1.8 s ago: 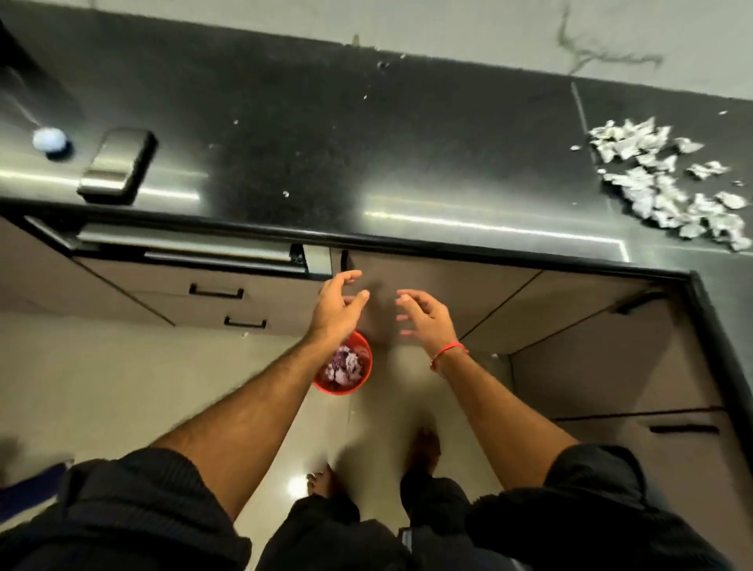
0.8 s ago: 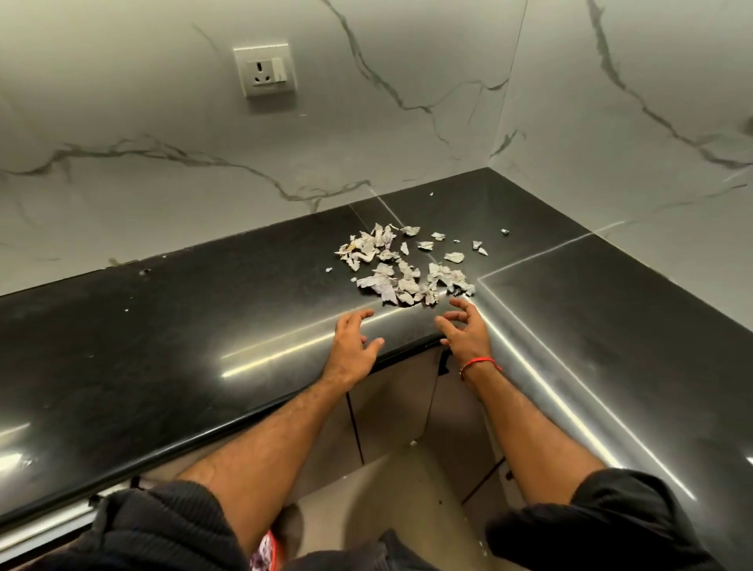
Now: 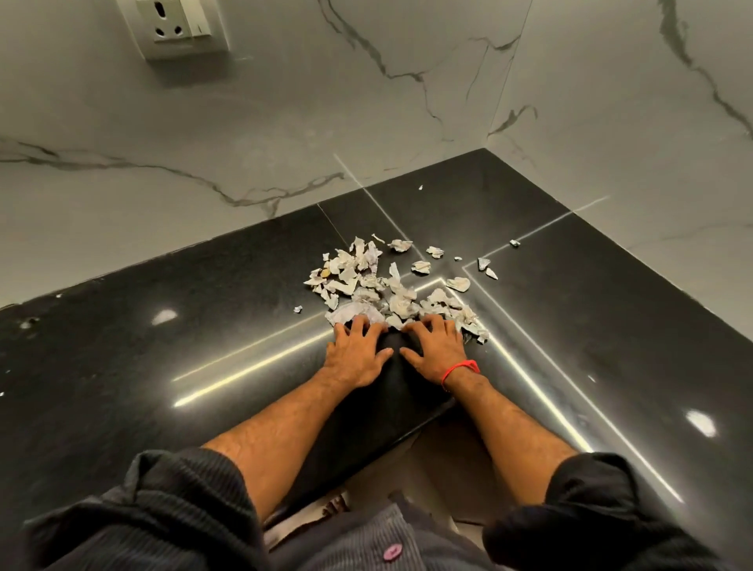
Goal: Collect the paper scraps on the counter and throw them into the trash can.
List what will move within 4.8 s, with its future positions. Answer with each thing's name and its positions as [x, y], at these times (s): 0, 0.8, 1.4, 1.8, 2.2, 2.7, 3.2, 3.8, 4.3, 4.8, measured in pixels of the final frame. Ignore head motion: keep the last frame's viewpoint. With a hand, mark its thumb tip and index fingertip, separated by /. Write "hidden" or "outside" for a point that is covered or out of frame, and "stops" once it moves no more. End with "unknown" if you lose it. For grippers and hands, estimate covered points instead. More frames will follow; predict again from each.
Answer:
large bunch of paper scraps: [386, 292] [387, 271] [386, 279] [377, 278] [382, 288] [394, 292] [383, 302] [351, 273] [285, 279] [125, 438]
left hand: [390, 348]/[382, 325] [384, 301]/[355, 282] [345, 278]/[325, 264] [344, 260]/[315, 252] [372, 262]/[355, 242] [396, 318]/[368, 252] [383, 322]/[372, 291] [342, 290]/[339, 278] [275, 301]/[265, 280] [110, 476]/[100, 444]
right hand: [403, 348]/[405, 326] [413, 281]/[420, 268] [465, 248]/[477, 239] [398, 254]/[401, 237] [368, 258]/[360, 247] [403, 294]/[401, 245] [382, 321]/[371, 294] [355, 286]/[346, 272] [286, 291]/[271, 269] [120, 466]/[101, 436]

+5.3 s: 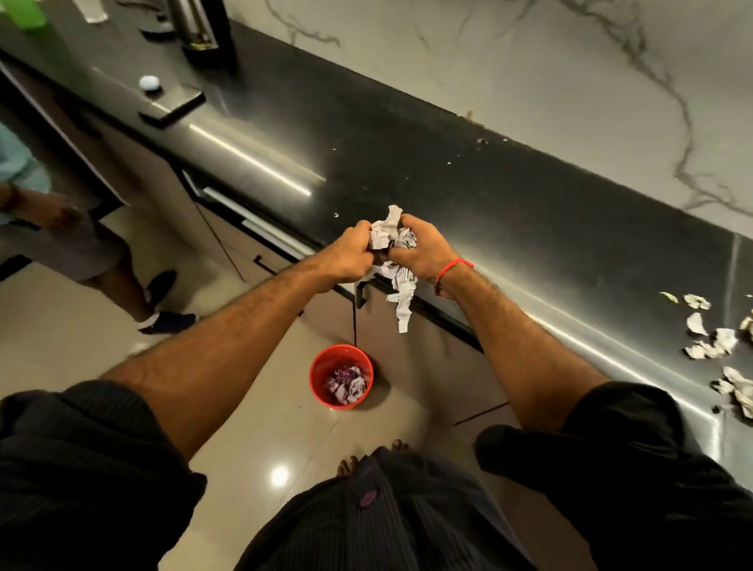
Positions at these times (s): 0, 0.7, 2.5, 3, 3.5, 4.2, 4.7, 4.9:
large bunch of paper scraps: [392, 241] [331, 278] [332, 366] [326, 374] [326, 374] hidden hidden hidden
left hand: [371, 256]/[376, 240] [329, 291]/[329, 277] unknown
right hand: [383, 256]/[380, 236] [323, 293]/[324, 276] [348, 368]/[345, 357] [337, 346]/[340, 333] [457, 317]/[463, 299] [716, 435]/[716, 419] [710, 410]/[721, 399] [723, 391]/[731, 377]

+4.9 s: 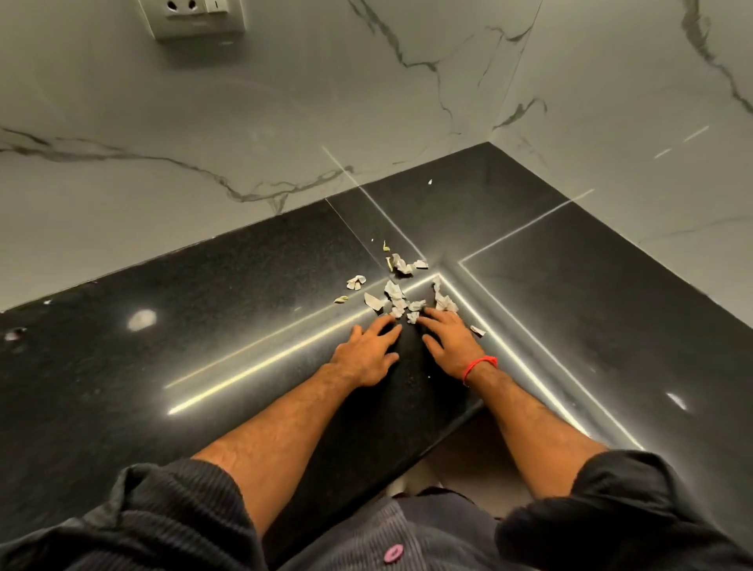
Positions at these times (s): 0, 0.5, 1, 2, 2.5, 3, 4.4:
small bunch of paper scraps: [404, 297] [403, 295] [389, 298] [397, 322] [397, 323] stops
left hand: [395, 350]/[399, 324] [363, 298]/[357, 276] [360, 273]/[359, 258] [367, 305]/[365, 297] [344, 394]/[334, 373] [354, 367]/[358, 356] [393, 342]/[384, 319]
right hand: [429, 335]/[421, 317] [414, 304]/[430, 283] [416, 259]/[411, 249] [403, 284]/[392, 275] [420, 363]/[423, 302] [431, 370]/[429, 365] [395, 334]/[378, 317]

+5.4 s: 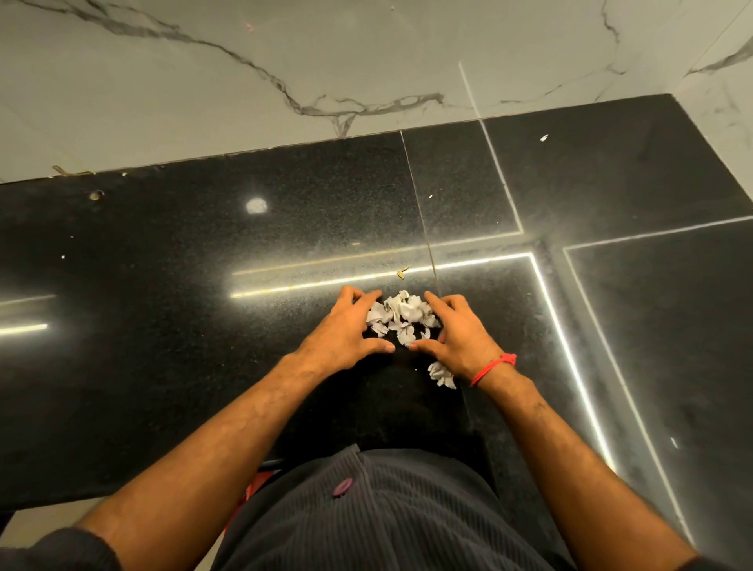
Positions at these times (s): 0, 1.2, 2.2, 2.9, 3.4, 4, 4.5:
small bunch of paper scraps: [402, 317] [402, 326] [336, 335] outside outside outside [106, 569]
left hand: [394, 348]/[377, 286] [402, 364]/[390, 297] [328, 333]/[338, 319] [78, 532]/[89, 511] outside outside [159, 521]/[169, 510]
right hand: [411, 347]/[427, 292] [406, 364]/[404, 289] [349, 329]/[339, 328] [82, 535]/[81, 520] outside outside [163, 527]/[166, 514]

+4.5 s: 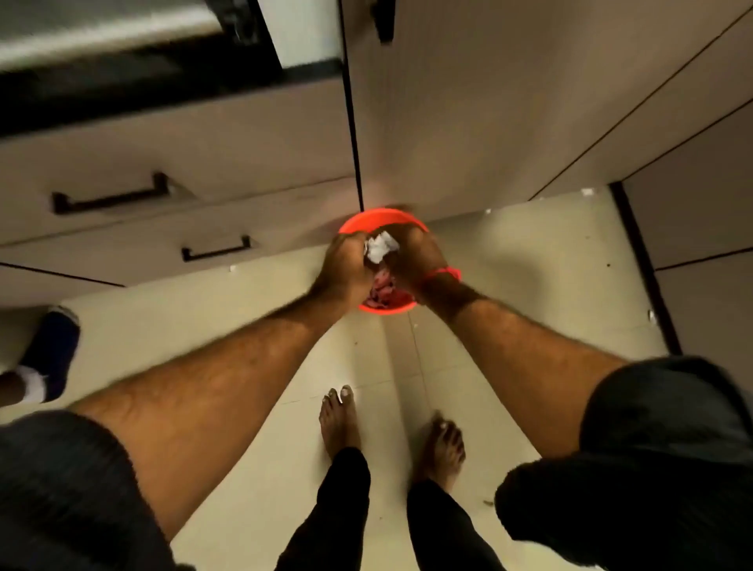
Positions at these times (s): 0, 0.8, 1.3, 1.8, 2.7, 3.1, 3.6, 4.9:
small bunch of paper scraps: [380, 246] [397, 266] [397, 266] [397, 266] [397, 266] hidden hidden hidden
left hand: [373, 248]/[376, 240] [372, 244]/[362, 203] outside unknown
right hand: [384, 254]/[375, 243] [409, 257]/[410, 236] outside unknown

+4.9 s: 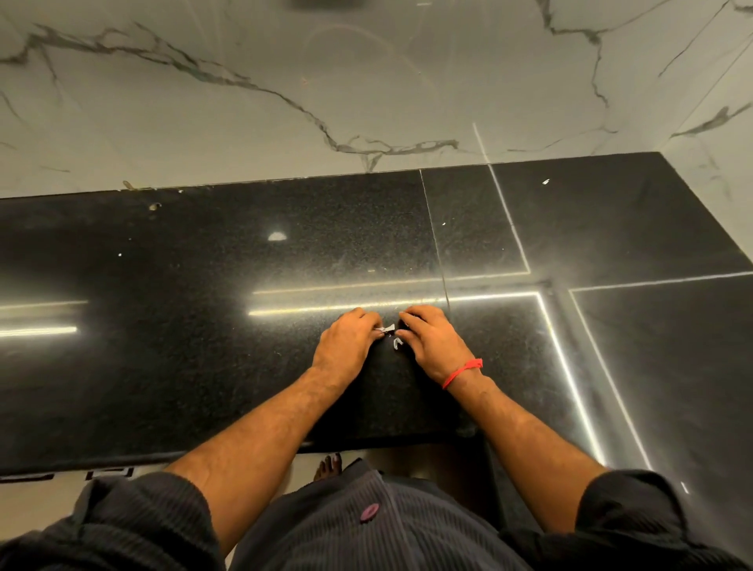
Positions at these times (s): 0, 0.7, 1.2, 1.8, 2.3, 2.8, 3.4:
few tiny paper bits: [389, 333] [369, 344] [307, 376] [104, 521] [64, 553] [167, 514] [166, 531]
left hand: [381, 331]/[377, 328] [358, 349]/[360, 348] [295, 381]/[298, 382] [104, 515]/[107, 518] [68, 548]/[67, 551] [155, 523]/[163, 511] [152, 536]/[155, 530]
right hand: [397, 336]/[403, 320] [382, 345]/[375, 332] [312, 380]/[307, 369] [117, 518]/[111, 513] [82, 554]/[72, 547] [181, 512]/[182, 501] [188, 527]/[190, 517]

